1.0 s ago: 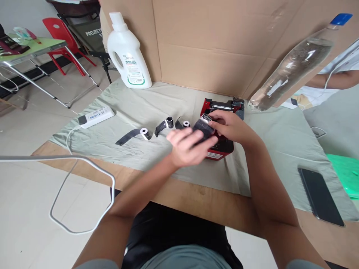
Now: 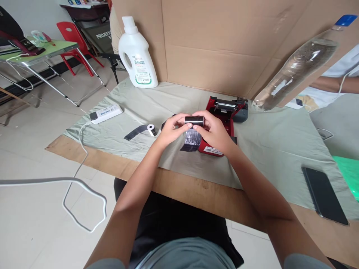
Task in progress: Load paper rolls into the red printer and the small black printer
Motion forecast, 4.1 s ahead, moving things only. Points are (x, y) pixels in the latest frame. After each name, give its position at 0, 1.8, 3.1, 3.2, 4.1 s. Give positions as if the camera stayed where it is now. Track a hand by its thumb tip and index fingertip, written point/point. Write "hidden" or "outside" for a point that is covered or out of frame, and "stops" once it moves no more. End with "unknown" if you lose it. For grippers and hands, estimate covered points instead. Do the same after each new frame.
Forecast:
black paper roll with white core: (194, 120) (178, 119) (165, 137) (163, 136) (174, 129)
left hand: (193, 126)/(193, 117) (188, 134)/(183, 111) (162, 124)/(169, 127) (159, 123)/(168, 127) (175, 138)/(172, 137)

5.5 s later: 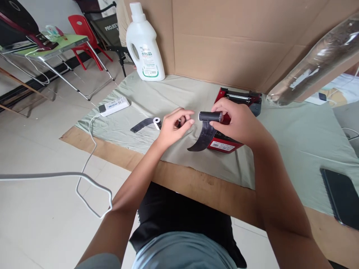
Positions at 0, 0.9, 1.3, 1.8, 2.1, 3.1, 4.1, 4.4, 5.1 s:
red printer: (230, 127) (230, 127) (230, 127) (230, 127) (230, 127) (228, 130) (226, 130) (228, 122) (226, 108)
black paper roll with loose tail: (210, 117) (229, 115) (226, 121) (229, 122) hidden hidden hidden hidden hidden
left hand: (194, 119)/(193, 116) (225, 114)/(225, 115) (220, 113)/(222, 113) (230, 145)/(226, 135) (221, 130)/(219, 137) (230, 118)/(229, 124) (213, 124)/(214, 121) (216, 121)/(219, 113) unknown
right hand: (214, 124)/(211, 116) (231, 119)/(226, 115) (232, 123)/(227, 122) (229, 124)/(226, 126) (234, 116)/(230, 119) (242, 126)/(239, 123) (236, 136)/(241, 120) (228, 139)/(245, 114) unknown

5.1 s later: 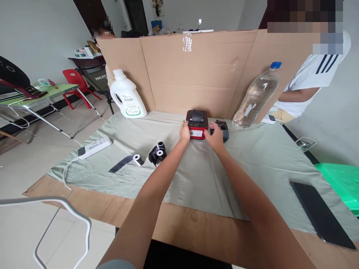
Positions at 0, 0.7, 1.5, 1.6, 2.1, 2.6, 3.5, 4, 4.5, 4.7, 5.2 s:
red printer: (197, 137) (196, 127) stops
small black printer: (223, 131) (219, 148) (207, 173) stops

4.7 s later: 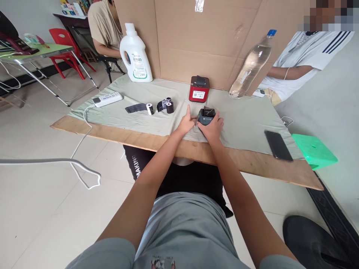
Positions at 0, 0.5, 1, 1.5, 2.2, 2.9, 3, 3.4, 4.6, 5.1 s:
left hand: (196, 122)/(187, 105) (195, 123)/(190, 106) (195, 123)/(193, 107) (195, 125)/(197, 110) (196, 124)/(198, 113) (197, 124)/(200, 117) (196, 124)/(199, 118) (196, 123)/(199, 117) (197, 124)/(198, 109) (196, 126)/(198, 110)
right hand: (198, 124)/(217, 112) (198, 124)/(217, 113) (198, 124)/(216, 113) (199, 124)/(217, 112) (200, 124)/(218, 112) (199, 124)/(217, 113) (199, 124)/(216, 114) (199, 124)/(215, 115) (200, 125)/(217, 115) (217, 103)/(216, 101)

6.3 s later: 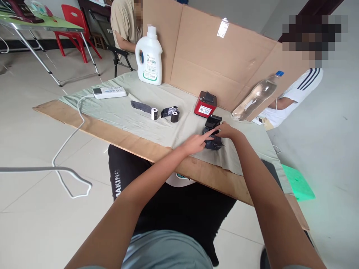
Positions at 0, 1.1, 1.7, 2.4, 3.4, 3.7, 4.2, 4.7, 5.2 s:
thin black paper roll: hidden (216, 130) (215, 130) (209, 116) (191, 115) (200, 120) (195, 119) (193, 118) (194, 111)
left hand: (202, 144)/(215, 128) (198, 133)/(203, 123) (198, 134)/(203, 124) (201, 122)/(202, 119) (195, 118)/(187, 114) (202, 128)/(197, 113) (200, 127)/(193, 109) (196, 120)/(189, 118) (187, 118)/(184, 121)
right hand: (215, 136)/(213, 132) (218, 133)/(215, 129) (219, 132)/(216, 129) (211, 121)/(209, 114) (192, 112)/(190, 108) (202, 121)/(196, 111) (195, 121)/(196, 115) (197, 123)/(190, 114) (190, 115)/(191, 109)

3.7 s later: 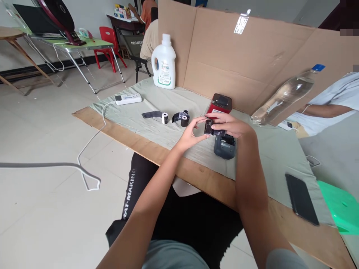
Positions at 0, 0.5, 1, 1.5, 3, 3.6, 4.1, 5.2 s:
thin black paper roll: (209, 126) (203, 126) (201, 124) (204, 116) (195, 117) stops
white paper roll with dark tail: (165, 118) (165, 118) (165, 118) (165, 118) (166, 110) (227, 130) (228, 135) hidden
left hand: (210, 136)/(205, 119) (209, 134)/(201, 115) (204, 127)/(198, 124) (196, 124)/(193, 127) (200, 134)/(198, 136) (210, 140)/(211, 136) (213, 145)/(216, 141) (219, 153)/(227, 145)
right hand: (211, 128)/(205, 117) (204, 128)/(205, 121) (206, 130)/(199, 120) (199, 120)/(200, 115) (163, 114)/(167, 110) (227, 134)/(225, 128) (229, 139)/(228, 135) (235, 131)/(232, 125)

